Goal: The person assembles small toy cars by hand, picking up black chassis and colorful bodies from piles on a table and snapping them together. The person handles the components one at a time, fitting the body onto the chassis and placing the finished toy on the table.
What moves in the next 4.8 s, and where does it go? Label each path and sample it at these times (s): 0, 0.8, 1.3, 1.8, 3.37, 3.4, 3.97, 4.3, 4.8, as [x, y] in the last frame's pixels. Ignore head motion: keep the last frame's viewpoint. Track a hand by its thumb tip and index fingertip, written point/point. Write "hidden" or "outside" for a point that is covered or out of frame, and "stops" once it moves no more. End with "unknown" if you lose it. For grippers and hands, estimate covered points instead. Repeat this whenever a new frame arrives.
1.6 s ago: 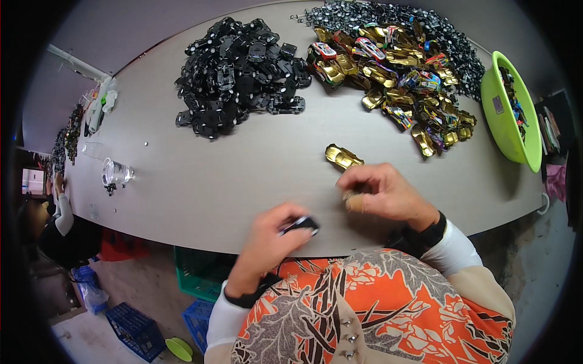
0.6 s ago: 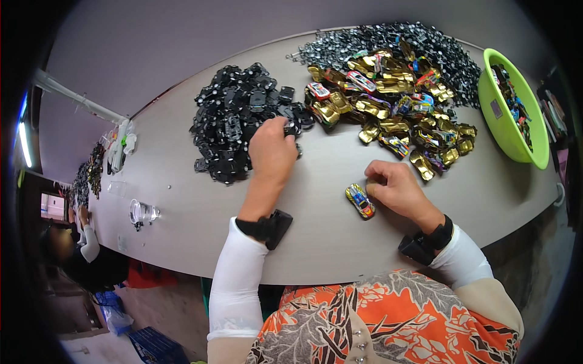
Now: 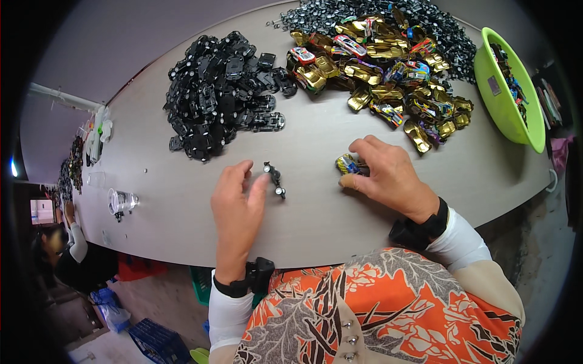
multicolored car body with gold inside: [351, 166] [343, 186] [344, 179] [329, 167] [334, 160] [334, 161] [336, 162] [337, 163] [327, 165]
black car chassis: [274, 180] [292, 184] [291, 170] [283, 164] [306, 166] [306, 166] [309, 168] [310, 167] [317, 171]
left hand: [257, 181]/[253, 168] [283, 182]/[285, 164] [284, 174]/[279, 157] [285, 168]/[286, 150] [311, 180]/[305, 147] [312, 181]/[306, 147] [316, 182]/[307, 148] [317, 182]/[309, 149] [324, 186]/[317, 153]
right hand: [350, 176]/[357, 154] [361, 183]/[342, 178] [362, 170]/[357, 164] [337, 172]/[337, 162] [337, 173]/[339, 145] [337, 172]/[338, 146] [341, 171]/[340, 147] [342, 172]/[341, 148] [336, 176]/[330, 151]

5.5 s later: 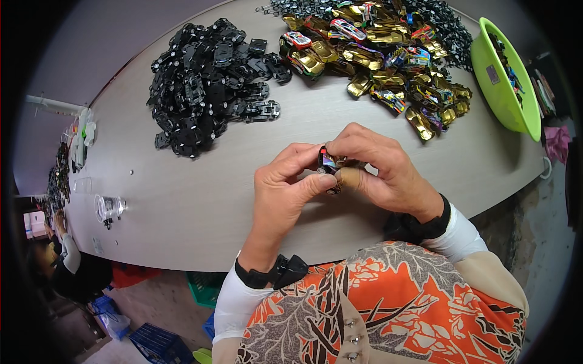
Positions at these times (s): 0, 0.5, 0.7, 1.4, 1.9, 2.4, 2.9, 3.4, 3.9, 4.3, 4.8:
multicolored car body with gold inside: [330, 163] [334, 167] [335, 171] [344, 181] [335, 169] [331, 167] [328, 165] [324, 163] [320, 184] [320, 193] [226, 284]
black car chassis: [323, 164] [325, 168] [325, 172] [335, 186] [324, 179] [325, 180] [317, 169] [327, 171] [325, 188] [322, 196] [228, 285]
small metal hand tool: hidden hidden hidden [363, 162] [350, 175] [343, 178] [344, 167] [356, 170] [349, 191] [338, 196] [352, 161]
left hand: [332, 181]/[328, 147] [336, 182]/[334, 151] [334, 184]/[332, 160] [334, 183]/[338, 166] [341, 195]/[335, 169] [339, 190]/[335, 177] [321, 170]/[313, 153] [333, 178]/[333, 166] [339, 195]/[339, 186] [336, 204]/[331, 198] [237, 285]/[234, 279]
right hand: [340, 175]/[330, 156] [342, 169]/[346, 162] [342, 174]/[352, 164] [354, 178]/[362, 159] [355, 183]/[356, 177] [345, 179]/[349, 175] [347, 170]/[340, 162] [364, 174]/[359, 170] [353, 194]/[348, 184] [338, 197]/[337, 191] [365, 97]/[353, 86]

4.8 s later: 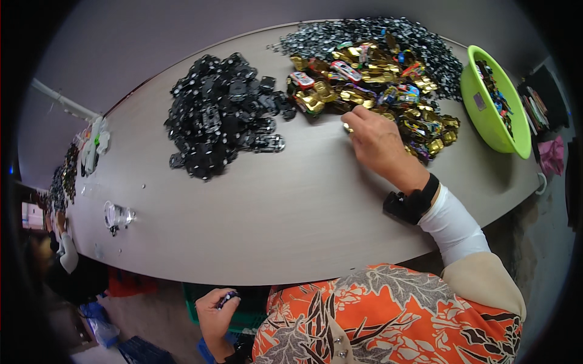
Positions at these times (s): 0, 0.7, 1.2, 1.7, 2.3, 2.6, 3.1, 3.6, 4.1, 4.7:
red and blue car body: [349, 126] [343, 176] [333, 169] [329, 162] [320, 176] [330, 162] [317, 174] [330, 161] [319, 171] [319, 175]
black car chassis: [268, 143] [270, 141] [296, 164] [296, 170] [310, 183] [306, 178] [310, 179] [308, 174] [310, 177] [314, 179]
small metal hand tool: [346, 189] [361, 151] hidden hidden hidden hidden hidden hidden hidden hidden
left hand: [236, 300]/[233, 294] [253, 151]/[260, 135] [301, 177]/[293, 162] [301, 181]/[295, 169] [302, 177]/[305, 173] [303, 179]/[307, 158] [317, 186]/[317, 160] [304, 176]/[307, 151] [314, 188]/[310, 156] [320, 189]/[319, 161]
right hand: [359, 133]/[348, 122] [364, 156]/[362, 148] [343, 163]/[349, 157] [336, 170]/[335, 158] [323, 189]/[323, 170] [334, 172]/[335, 145] [322, 190]/[325, 175] [332, 175]/[338, 154] [328, 186]/[326, 164] [327, 191]/[320, 171]

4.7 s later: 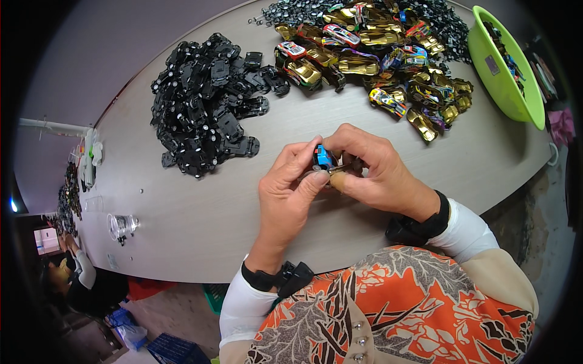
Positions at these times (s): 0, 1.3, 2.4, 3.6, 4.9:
red and blue car body: [323, 157] [334, 170] hidden [253, 293] hidden
black car chassis: [318, 163] [326, 181] [326, 171] [248, 301] hidden
yellow patterned car body: [388, 102] [388, 102] [388, 102] [379, 99] [348, 155]
black car chassis: [230, 126] [230, 126] [230, 126] [230, 126] [264, 138]
small metal hand tool: hidden [347, 175] [350, 163] hidden hidden
left hand: [326, 173]/[322, 141] [336, 188]/[337, 178] [332, 180]/[333, 163] [260, 306]/[255, 287] [262, 134]/[250, 134]
right hand: [334, 175]/[325, 154] [351, 179]/[350, 175] [357, 164]/[357, 164] [388, 112]/[386, 95] [353, 165]/[347, 150]

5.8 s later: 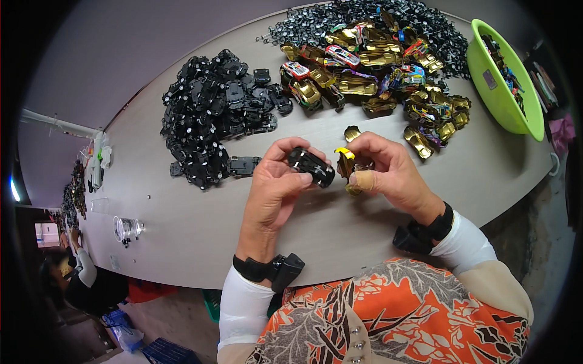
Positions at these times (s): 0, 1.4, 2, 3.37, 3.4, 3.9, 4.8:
yellow patterned car body: [346, 166] [348, 161] [337, 168] [347, 173] [346, 173] [331, 187] hidden
black car chassis: [312, 167] [326, 172] [330, 172] [336, 190] [335, 191] [335, 192] [330, 180]
small metal hand tool: hidden hidden hidden [360, 175] [362, 174] [351, 194] [354, 171]
left hand: [313, 174]/[306, 137] [330, 178]/[326, 147] [338, 186]/[337, 152] [335, 189]/[342, 175] [335, 190]/[341, 177] [343, 198]/[345, 193] [332, 175]/[334, 168]
right hand: [351, 178]/[345, 154] [350, 183]/[356, 153] [343, 188]/[337, 164] [360, 181]/[360, 177] [363, 180]/[363, 178] [350, 197]/[350, 192] [360, 174]/[359, 173]

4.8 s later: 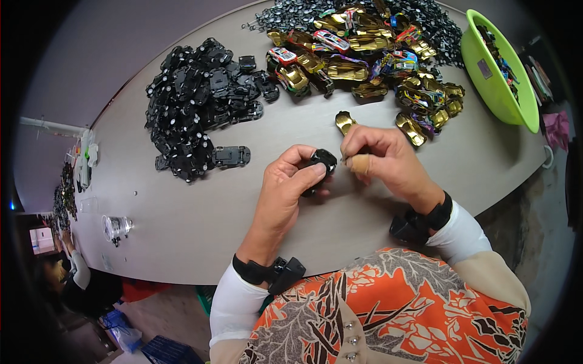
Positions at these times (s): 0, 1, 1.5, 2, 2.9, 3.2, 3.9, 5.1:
black car chassis: [320, 169] [311, 197] [312, 211] [287, 260] hidden hidden hidden hidden
white and green car body with gold inside: [346, 124] [346, 124] [346, 124] [346, 124] [345, 142] [335, 143] [331, 157] [335, 157]
black car chassis: [231, 157] [231, 157] [231, 157] [231, 157] [252, 142] [319, 140] [312, 152] [326, 156]
small metal hand tool: [345, 159] [331, 187] [329, 206] hidden hidden hidden hidden hidden
left hand: [322, 164]/[324, 156] [317, 199]/[320, 195] [318, 216]/[318, 210] [293, 262]/[293, 251] [247, 153]/[247, 136] [329, 151]/[326, 129] [326, 154]/[324, 135] [321, 148]/[330, 136]
right hand: [351, 162]/[350, 161] [337, 189]/[333, 187] [333, 211]/[329, 208] [336, 204]/[331, 199] [361, 138]/[356, 124] [354, 155]/[347, 140] [336, 171]/[334, 153] [347, 166]/[340, 146]

